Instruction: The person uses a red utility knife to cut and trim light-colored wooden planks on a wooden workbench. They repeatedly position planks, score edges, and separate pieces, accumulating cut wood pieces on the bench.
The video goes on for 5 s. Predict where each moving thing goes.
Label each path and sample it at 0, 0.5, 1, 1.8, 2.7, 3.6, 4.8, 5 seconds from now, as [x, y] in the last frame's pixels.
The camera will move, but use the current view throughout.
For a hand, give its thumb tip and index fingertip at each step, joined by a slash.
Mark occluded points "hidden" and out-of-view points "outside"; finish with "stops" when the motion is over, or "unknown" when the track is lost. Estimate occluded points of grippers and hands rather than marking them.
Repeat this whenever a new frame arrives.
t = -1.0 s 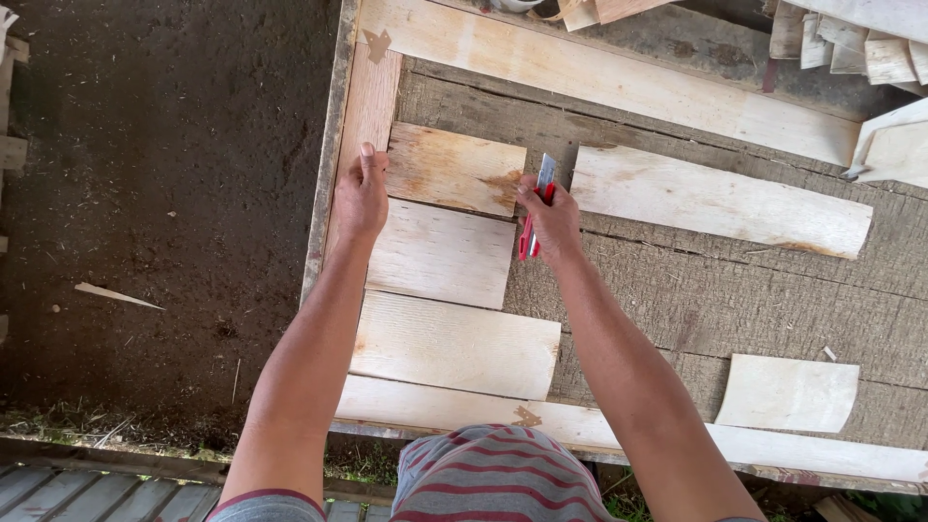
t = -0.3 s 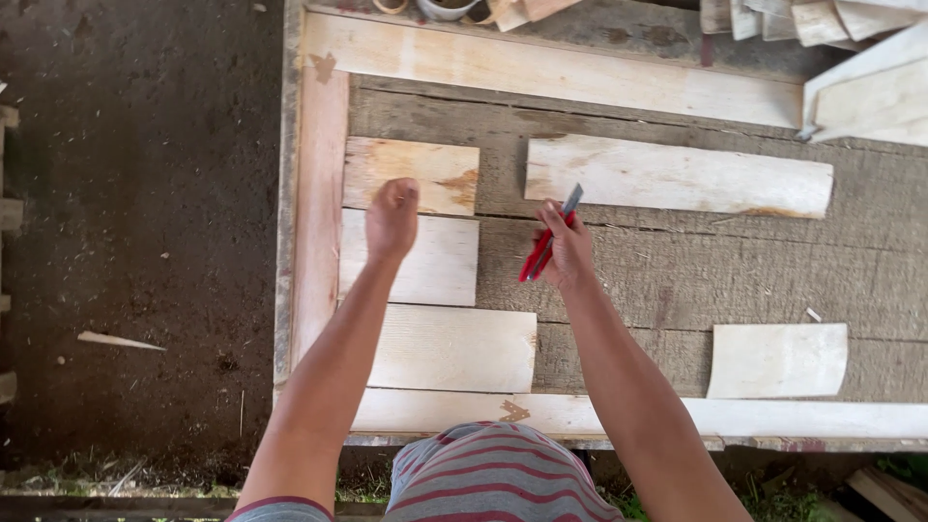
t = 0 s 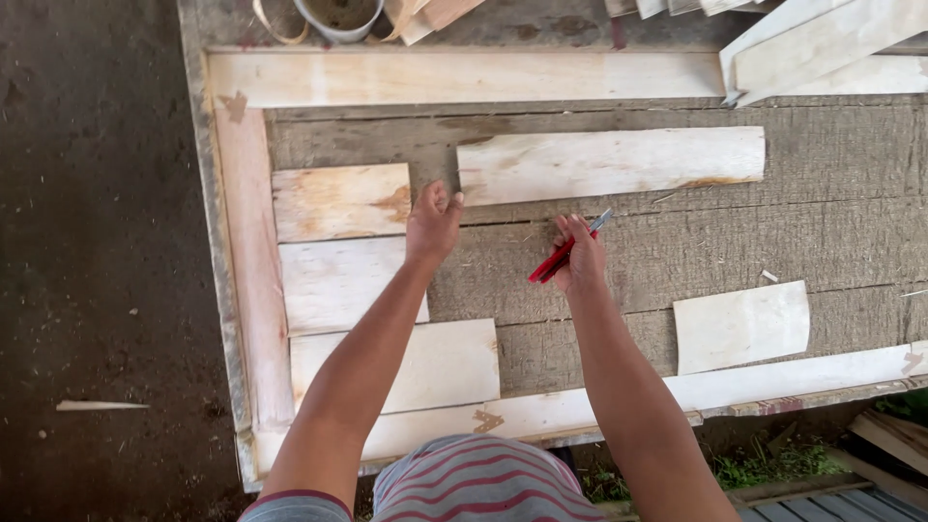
red utility knife: [568, 248] [585, 244] [597, 267] [610, 270] [610, 279] [603, 263] [475, 197] [475, 197]
long pale veneer plank: [610, 162] [634, 168] [670, 175] [679, 172] [672, 189] [595, 199] [434, 140] [432, 140]
left hand: [461, 196]/[441, 185] [508, 195]/[482, 187] [540, 199]/[512, 194] [539, 198]/[530, 178] [532, 212]/[533, 210] [439, 222]/[436, 226] [329, 178]/[331, 180] [327, 179]/[329, 181]
right hand: [568, 215]/[574, 218] [584, 213]/[590, 216] [593, 236]/[595, 236] [602, 244]/[600, 244] [600, 253]/[600, 253] [611, 232]/[607, 238] [469, 167]/[485, 173] [467, 168]/[482, 173]

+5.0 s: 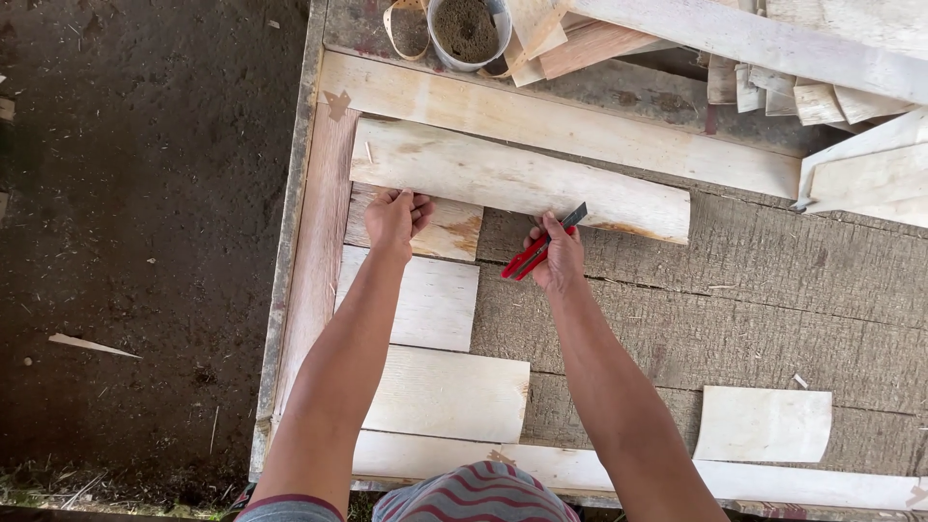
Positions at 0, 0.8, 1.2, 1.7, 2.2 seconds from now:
red utility knife: [544, 242] [553, 240] [553, 241] [500, 254] [522, 273]
short veneer piece with orange stains: [415, 223] [415, 223] [415, 223] [415, 221] [439, 248]
left hand: [408, 191]/[409, 193] [408, 186]/[411, 193] [469, 226]/[446, 200] [415, 226]/[389, 202] [383, 210]/[369, 204]
right hand: [545, 214]/[556, 221] [553, 210]/[560, 216] [551, 211]/[557, 220] [483, 228]/[490, 231] [503, 254]/[507, 256]

